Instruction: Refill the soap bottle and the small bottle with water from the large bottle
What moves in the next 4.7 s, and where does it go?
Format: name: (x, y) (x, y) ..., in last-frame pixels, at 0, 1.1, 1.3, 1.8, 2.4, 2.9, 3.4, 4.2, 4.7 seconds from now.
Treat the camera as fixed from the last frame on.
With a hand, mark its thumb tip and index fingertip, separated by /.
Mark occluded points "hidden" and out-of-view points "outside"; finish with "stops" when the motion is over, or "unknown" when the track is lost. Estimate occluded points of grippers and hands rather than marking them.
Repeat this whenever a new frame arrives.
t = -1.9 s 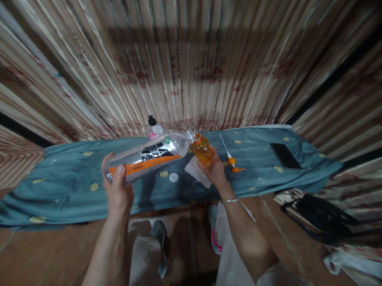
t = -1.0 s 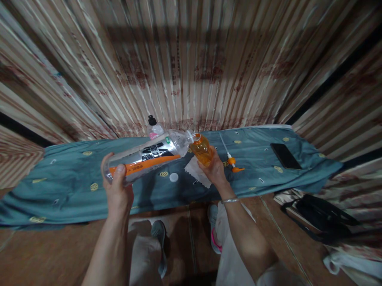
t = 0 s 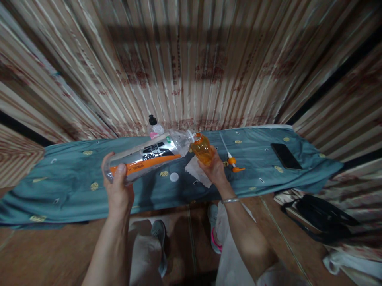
large clear water bottle with orange label: (147, 156) (147, 157) (148, 157) (148, 160) (149, 161) (149, 162) (145, 164) (142, 165) (142, 166)
left hand: (124, 163)/(116, 156) (126, 163)/(115, 156) (125, 163)/(114, 156) (126, 165)/(118, 159) (128, 165)/(119, 160) (128, 165)/(119, 163) (124, 167)/(112, 163) (122, 168)/(107, 163) (119, 169)/(105, 164)

